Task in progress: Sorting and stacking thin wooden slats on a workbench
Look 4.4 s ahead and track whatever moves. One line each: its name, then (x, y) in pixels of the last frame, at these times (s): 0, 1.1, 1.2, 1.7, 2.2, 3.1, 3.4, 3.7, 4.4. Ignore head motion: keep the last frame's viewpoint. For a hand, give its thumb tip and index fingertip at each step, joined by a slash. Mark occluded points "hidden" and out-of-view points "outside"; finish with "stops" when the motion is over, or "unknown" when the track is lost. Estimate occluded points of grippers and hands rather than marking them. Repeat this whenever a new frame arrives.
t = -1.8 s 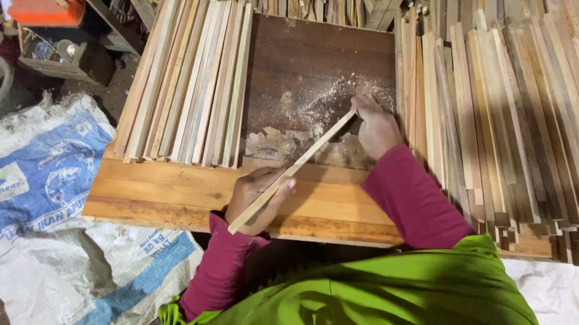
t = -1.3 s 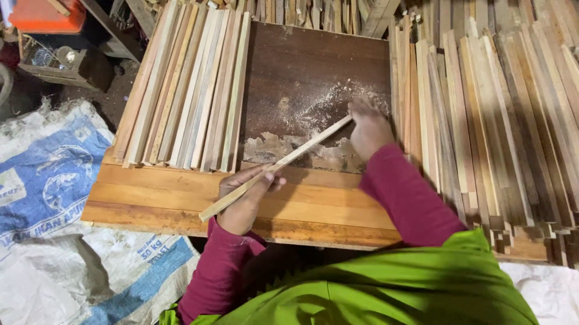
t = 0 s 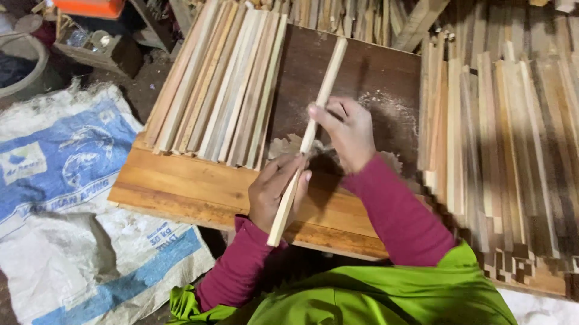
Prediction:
reddish wooden slat: hidden hidden hidden hidden (374, 144) (322, 159) (319, 153) stops
small piece of sandpaper: hidden (270, 57) (344, 59) (474, 145) hidden hidden hidden hidden hidden
left hand: (309, 173)/(306, 158) (203, 133)/(192, 126) (292, 154)/(293, 142) (439, 155)/(440, 161) (332, 162)/(329, 152) (300, 166)/(304, 161) (298, 164)/(302, 158) (293, 166)/(298, 159) (304, 167)/(308, 163)
right hand: (303, 107)/(317, 109) (257, 56)/(262, 44) (320, 67)/(320, 60) (480, 151)/(483, 129) (420, 139)/(419, 116) (339, 161)/(343, 133) (387, 131)/(380, 111) (333, 158)/(323, 137) (388, 132)/(379, 123)

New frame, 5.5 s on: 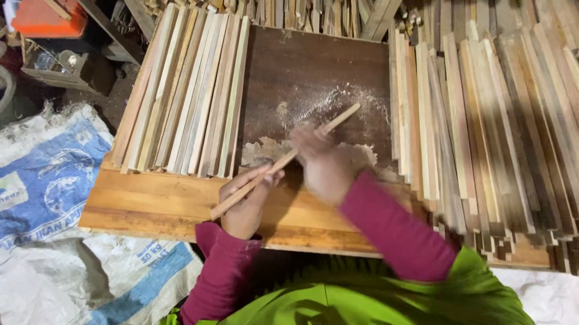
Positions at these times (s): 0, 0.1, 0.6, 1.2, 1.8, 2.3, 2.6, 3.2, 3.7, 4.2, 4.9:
reddish wooden slat: (287, 159) (289, 160) (286, 154) (293, 159) (273, 172) (270, 176) (280, 178) (283, 190) (240, 168) (298, 174) (281, 161)
small piece of sandpaper: hidden hidden hidden hidden hidden hidden hidden hidden (336, 158) (359, 148) hidden
left hand: (273, 174)/(271, 163) (271, 176)/(268, 166) (272, 171)/(270, 163) (285, 173)/(280, 164) (284, 168)/(281, 158) (273, 178)/(281, 167) (295, 177)/(290, 173) (294, 188)/(298, 186) (271, 163)/(269, 151) (293, 145)/(306, 149) (267, 170)/(275, 169)
right hand: (318, 148)/(301, 125) (310, 158)/(290, 140) (304, 147)/(295, 133) (358, 123)/(346, 102) (340, 134)/(331, 118) (316, 134)/(314, 135) (354, 133)/(343, 127) (323, 163)/(313, 148) (340, 156)/(337, 149) (365, 149)/(352, 140) (341, 137)/(331, 122)

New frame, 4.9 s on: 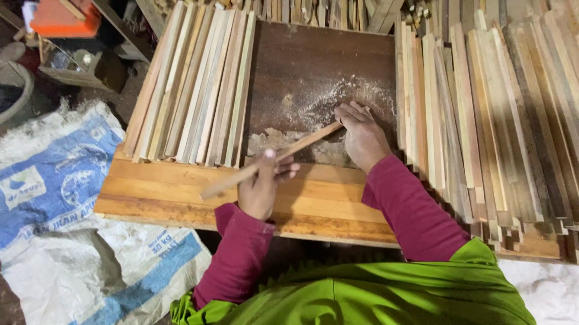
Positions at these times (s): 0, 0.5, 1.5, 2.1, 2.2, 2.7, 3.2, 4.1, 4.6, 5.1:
reddish wooden slat: (288, 152) (285, 153) (280, 158) (284, 163) (287, 158) (287, 158) (285, 161) (289, 155) (289, 151) (288, 156)
left hand: (274, 159)/(282, 158) (272, 153)/(283, 155) (276, 160)/(274, 158) (288, 168)/(284, 165) (284, 166)/(283, 164) (278, 156)/(278, 162) (283, 159)/(278, 159) (290, 161)/(286, 154) (285, 163)/(279, 152) (283, 160)/(273, 156)
right hand: (347, 129)/(337, 115) (348, 127)/(347, 110) (327, 146)/(317, 133) (297, 163)/(292, 142) (327, 141)/(321, 127) (341, 137)/(336, 115) (349, 128)/(346, 117) (339, 132)/(328, 120) (338, 133)/(326, 123) (343, 131)/(339, 115)

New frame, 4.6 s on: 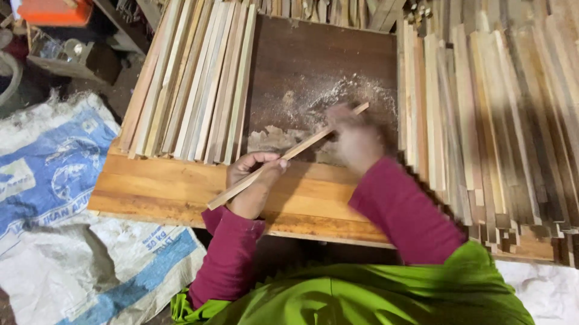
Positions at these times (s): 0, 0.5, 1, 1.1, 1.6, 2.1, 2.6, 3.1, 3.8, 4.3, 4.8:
reddish wooden slat: (289, 154) (288, 159) (290, 159) (293, 156) (307, 169) (297, 168) (197, 95) (161, 82) hidden hidden hidden
small piece of sandpaper: hidden hidden hidden hidden hidden hidden hidden hidden (345, 91) (425, 153) (425, 150)
left hand: (286, 168)/(280, 156) (284, 164)/(274, 160) (293, 169)/(286, 163) (296, 169)/(289, 163) (298, 188)/(297, 186) (294, 179)/(292, 177) (191, 156)/(181, 149) (146, 134)/(149, 137) (327, 160)/(327, 157) (419, 128)/(414, 129) (417, 118)/(406, 121)
right hand: (339, 137)/(327, 127) (344, 134)/(339, 118) (342, 127)/(327, 113) (352, 122)/(339, 112) (350, 124)/(340, 108) (365, 99)/(354, 90) (200, 75)/(211, 84) (169, 57)/(178, 56) (344, 89)/(334, 76) (431, 148)/(424, 139) (433, 146)/(427, 136)

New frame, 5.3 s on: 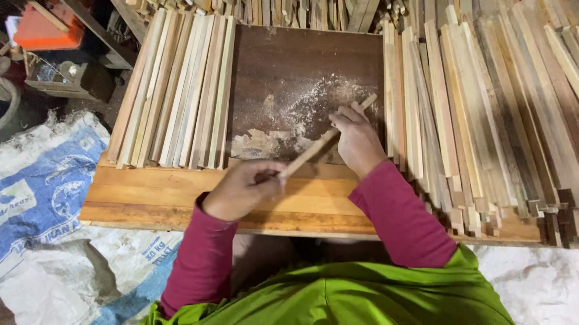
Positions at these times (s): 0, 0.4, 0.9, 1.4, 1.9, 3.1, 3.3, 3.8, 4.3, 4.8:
grey-brown wooden slat: (324, 140) (295, 140) (284, 144) (274, 144) (272, 149) (273, 147) (269, 147) (267, 154) (263, 156) (270, 154)
left hand: (276, 182)/(284, 170) (265, 154)/(275, 149) (254, 155)/(261, 155) (244, 155)/(253, 157) (252, 161)/(252, 155) (258, 152)/(256, 149) (261, 153)/(257, 149) (261, 155)/(256, 147) (258, 156)/(255, 153) (272, 161)/(267, 156)
right hand: (345, 126)/(334, 114) (307, 147)/(307, 122) (320, 132)/(314, 116) (300, 148)/(290, 119) (300, 145)/(286, 127) (326, 113)/(316, 110) (306, 129)/(295, 124) (299, 141)/(286, 127) (283, 145)/(274, 128) (292, 147)/(280, 131)

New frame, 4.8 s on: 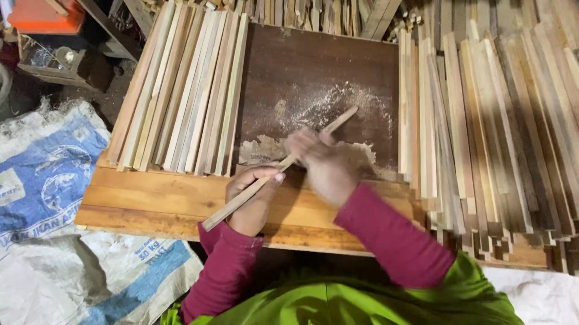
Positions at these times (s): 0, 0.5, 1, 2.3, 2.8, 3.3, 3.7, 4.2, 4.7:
grey-brown wooden slat: (281, 167) (275, 162) (238, 205) (272, 180) (273, 177) (260, 95) (320, 159) (287, 167) (280, 171)
left hand: (286, 176)/(281, 171) (275, 170)/(269, 165) (289, 171)/(284, 168) (294, 180)/(287, 172) (290, 176)/(284, 168) (298, 157)/(300, 155) (300, 194)/(309, 191) (276, 172)/(281, 163) (270, 172)/(274, 167)
right hand: (303, 158)/(292, 141) (346, 129)/(343, 111) (317, 161)/(305, 135) (315, 158)/(310, 143) (328, 145)/(321, 133) (313, 191)/(310, 176) (339, 146)/(319, 131) (309, 160)/(294, 145) (299, 174)/(286, 153)

